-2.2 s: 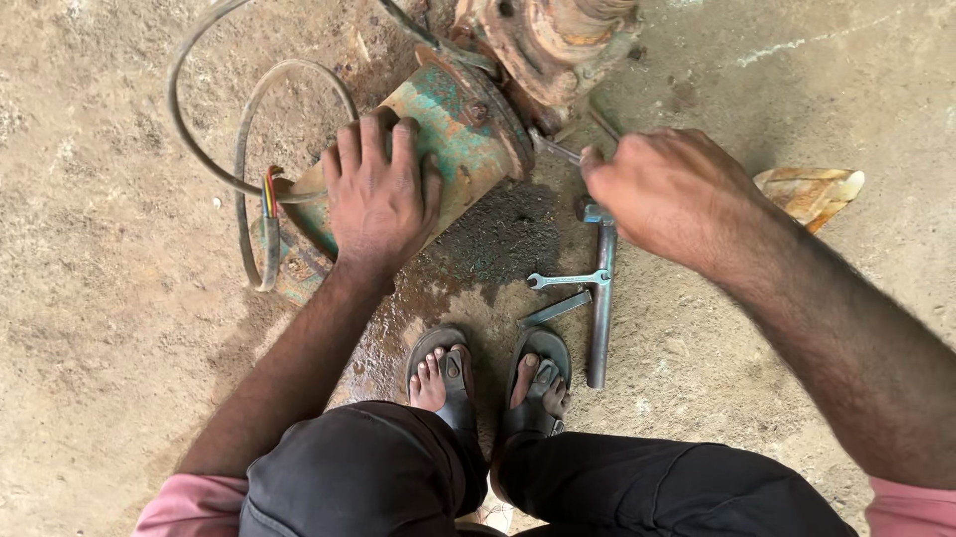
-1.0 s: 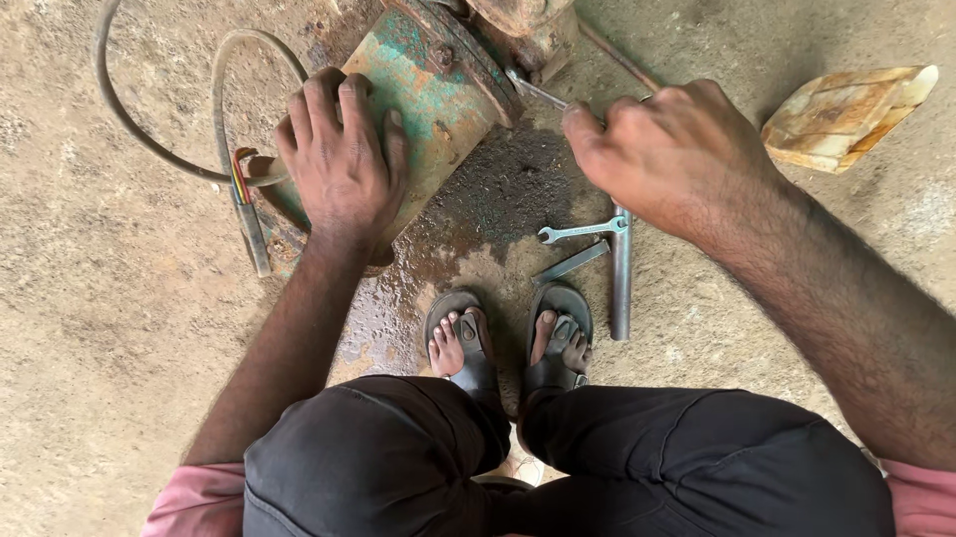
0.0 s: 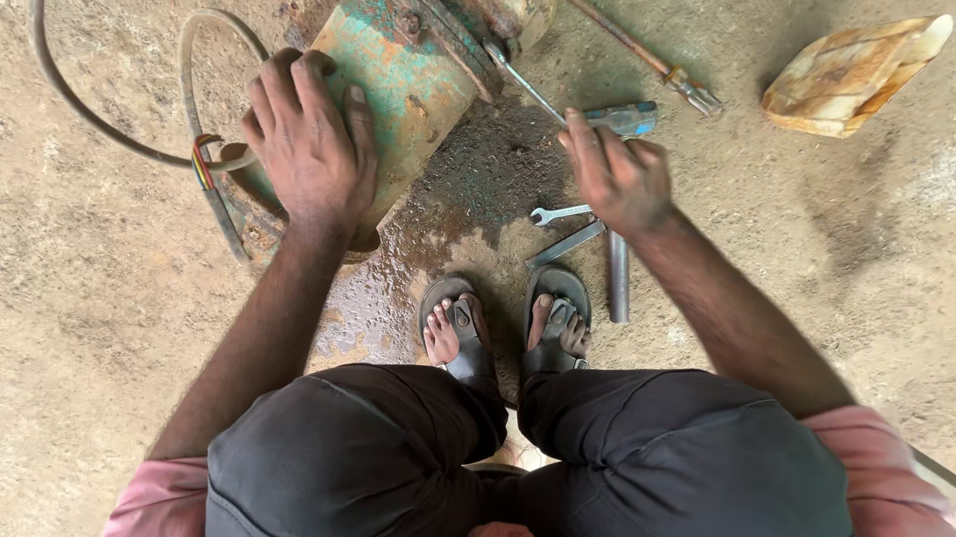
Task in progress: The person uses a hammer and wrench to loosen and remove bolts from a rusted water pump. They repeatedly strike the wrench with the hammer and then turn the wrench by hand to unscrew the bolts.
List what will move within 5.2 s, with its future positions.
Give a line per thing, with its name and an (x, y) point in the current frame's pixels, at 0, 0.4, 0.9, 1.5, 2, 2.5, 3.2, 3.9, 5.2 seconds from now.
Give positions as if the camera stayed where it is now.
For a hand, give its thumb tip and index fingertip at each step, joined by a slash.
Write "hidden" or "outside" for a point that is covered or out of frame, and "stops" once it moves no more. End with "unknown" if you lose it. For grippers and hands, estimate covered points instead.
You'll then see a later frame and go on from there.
large open-ended steel wrench: (544, 103) (528, 94) (526, 101) (555, 93) (537, 39) (541, 53) (545, 70) (523, 94) (691, 104)
left hand: (347, 92)/(323, 67) (344, 92)/(319, 67) (350, 94)/(326, 68) (362, 105)/(323, 61) (370, 90)/(336, 56) (371, 93)/(336, 54) (371, 89)/(339, 55) (357, 99)/(331, 65) (354, 100)/(327, 68)
right hand: (553, 119)/(560, 91) (508, 73)/(522, 52) (500, 101)/(517, 82) (537, 94)/(542, 83) (623, 54)/(613, 45) outside (595, 96)/(580, 65) (514, 101)/(519, 82) (596, 212)/(601, 182)

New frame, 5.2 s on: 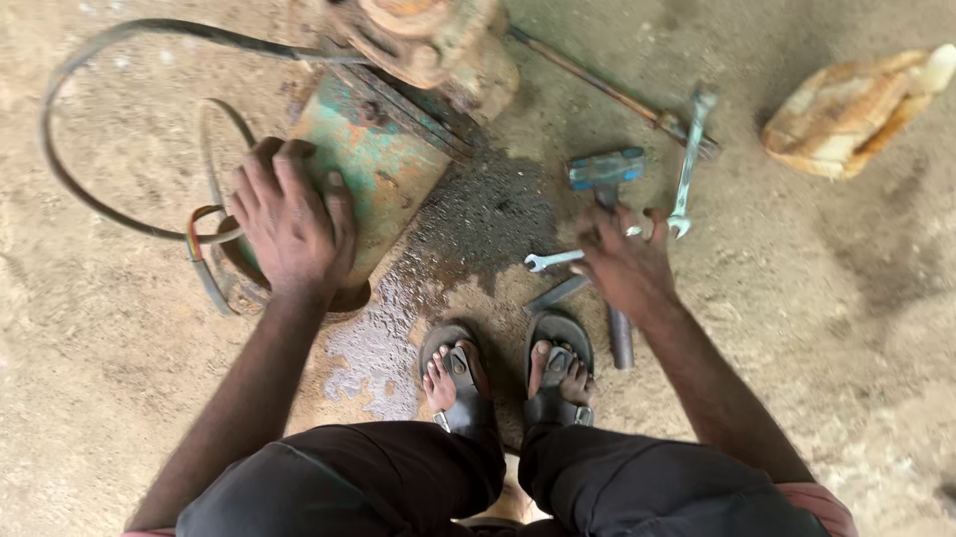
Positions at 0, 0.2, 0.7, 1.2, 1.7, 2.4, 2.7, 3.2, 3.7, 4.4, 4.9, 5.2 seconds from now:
small open-ended steel wrench: (571, 255) (571, 252) (528, 116) (473, 123) (459, 122) (472, 148) (451, 102) (464, 123) (446, 95) (491, 175) (454, 132) (452, 133)
right hand: (589, 259)/(593, 228) (580, 259)/(575, 247) (517, 138)/(510, 129) (483, 126)/(478, 117) (484, 132)/(486, 111) (484, 151)/(469, 126) (476, 114)/(488, 119) (474, 122)/(471, 117) (461, 112)/(481, 121) (543, 202)/(520, 143) (507, 149)/(499, 131) (509, 138)/(505, 129)

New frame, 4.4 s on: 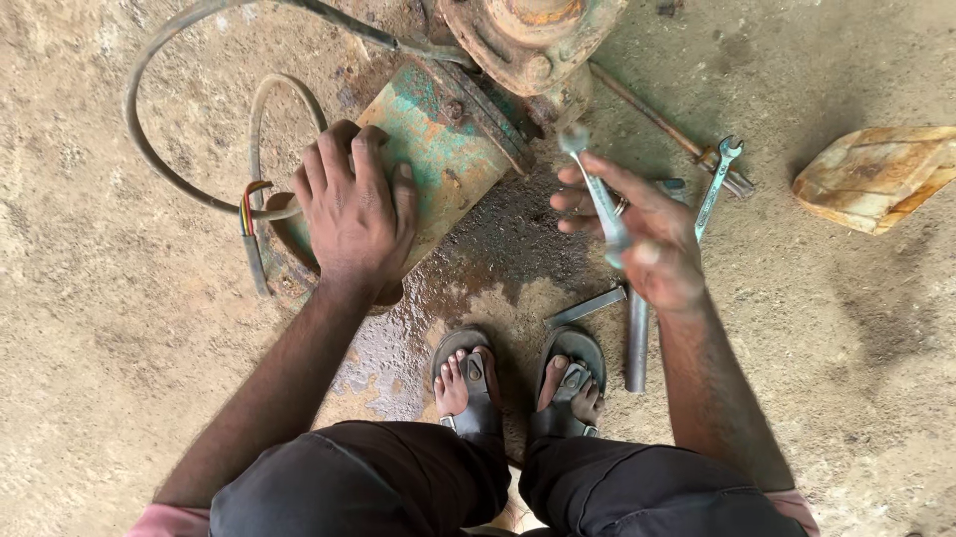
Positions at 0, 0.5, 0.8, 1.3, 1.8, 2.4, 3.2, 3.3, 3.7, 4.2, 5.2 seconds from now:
small open-ended steel wrench: (597, 194) (546, 145) (545, 144) (543, 142) (542, 140) (544, 146) (542, 150) (536, 145) (532, 143) (555, 173) (532, 126)
right hand: (605, 224)/(594, 164) (569, 167)/(561, 148) (574, 157)/(569, 148) (575, 153)/(569, 148) (551, 164)/(548, 133) (564, 173)/(558, 145) (534, 166)/(537, 139) (521, 168)/(530, 131) (493, 169)/(521, 104) (549, 159)/(547, 155) (554, 141)/(573, 148)

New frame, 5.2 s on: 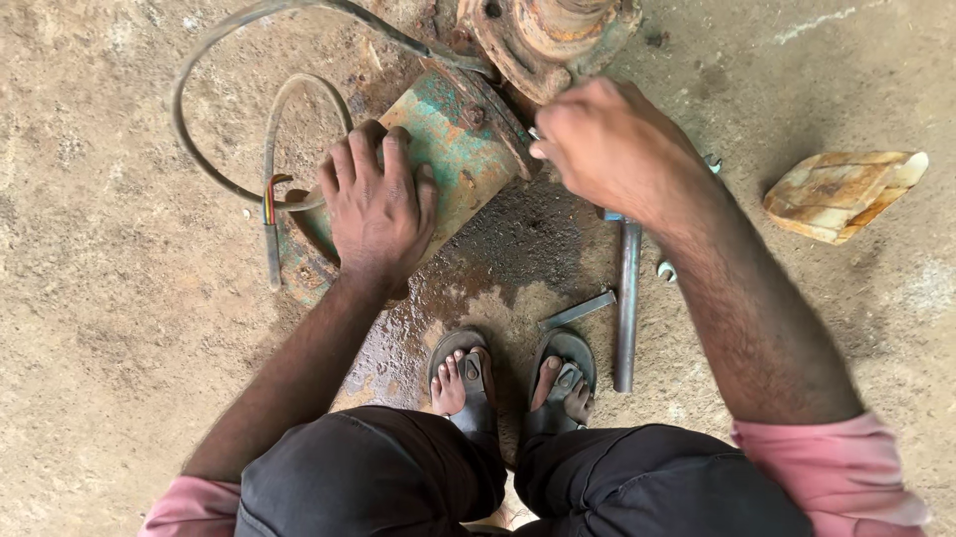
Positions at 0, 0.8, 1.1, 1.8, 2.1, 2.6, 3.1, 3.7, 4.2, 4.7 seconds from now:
small open-ended steel wrench: (538, 136) (553, 158) (560, 151) (553, 146) (550, 144) (545, 141) (554, 156) (534, 136) (542, 143) (545, 145)
right hand: (557, 151)/(575, 158) (556, 186)/(561, 174) (582, 173)/(569, 149) (557, 148)/(561, 129) (569, 144)/(569, 128) (577, 159)/(568, 163) (569, 180)/(561, 153) (573, 157)/(563, 156) (573, 168)/(556, 150) (571, 174)/(557, 148)

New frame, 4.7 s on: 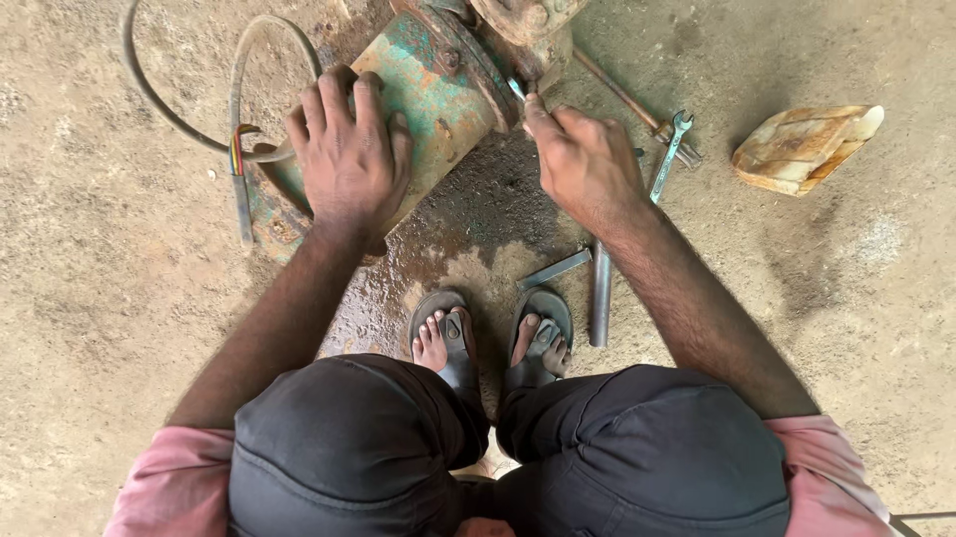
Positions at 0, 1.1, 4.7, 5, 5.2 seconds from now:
small open-ended steel wrench: (520, 94) (517, 89) (542, 191) (548, 204) (558, 191)
right hand: (545, 124)/(531, 97) (543, 120)/(525, 76) (561, 172)/(571, 149) (561, 189)/(558, 176) (564, 184)/(549, 176)

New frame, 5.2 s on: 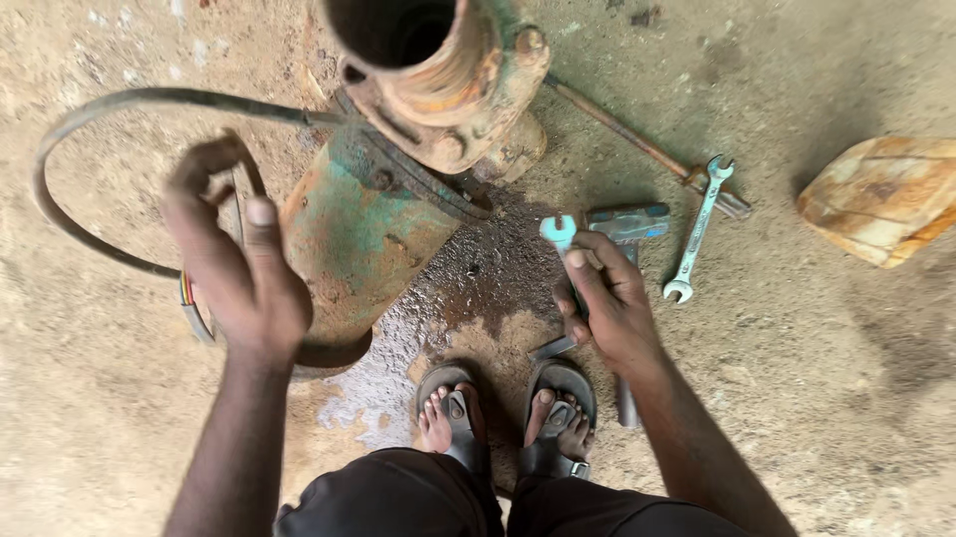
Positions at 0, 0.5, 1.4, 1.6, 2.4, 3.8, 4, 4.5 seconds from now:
large open-ended steel wrench: (699, 228) (699, 228) (699, 228) (699, 228) (699, 228) (501, 155) (488, 138) (477, 165)
small open-ended steel wrench: (568, 254) (528, 187) hidden hidden (709, 302) (627, 410) stops
left hand: (259, 191)/(233, 145) (360, 202)/(319, 170) (376, 199)/(324, 162) (376, 196)/(324, 159) (376, 202)/(327, 165) (378, 198)/(331, 161) stops
right hand: (566, 256)/(551, 244) (549, 205)/(540, 189) (485, 164)/(469, 127) (461, 170)/(448, 133) (687, 296)/(694, 290) (507, 131)/(517, 100) (457, 88)/(455, 52) (465, 139)/(463, 110)

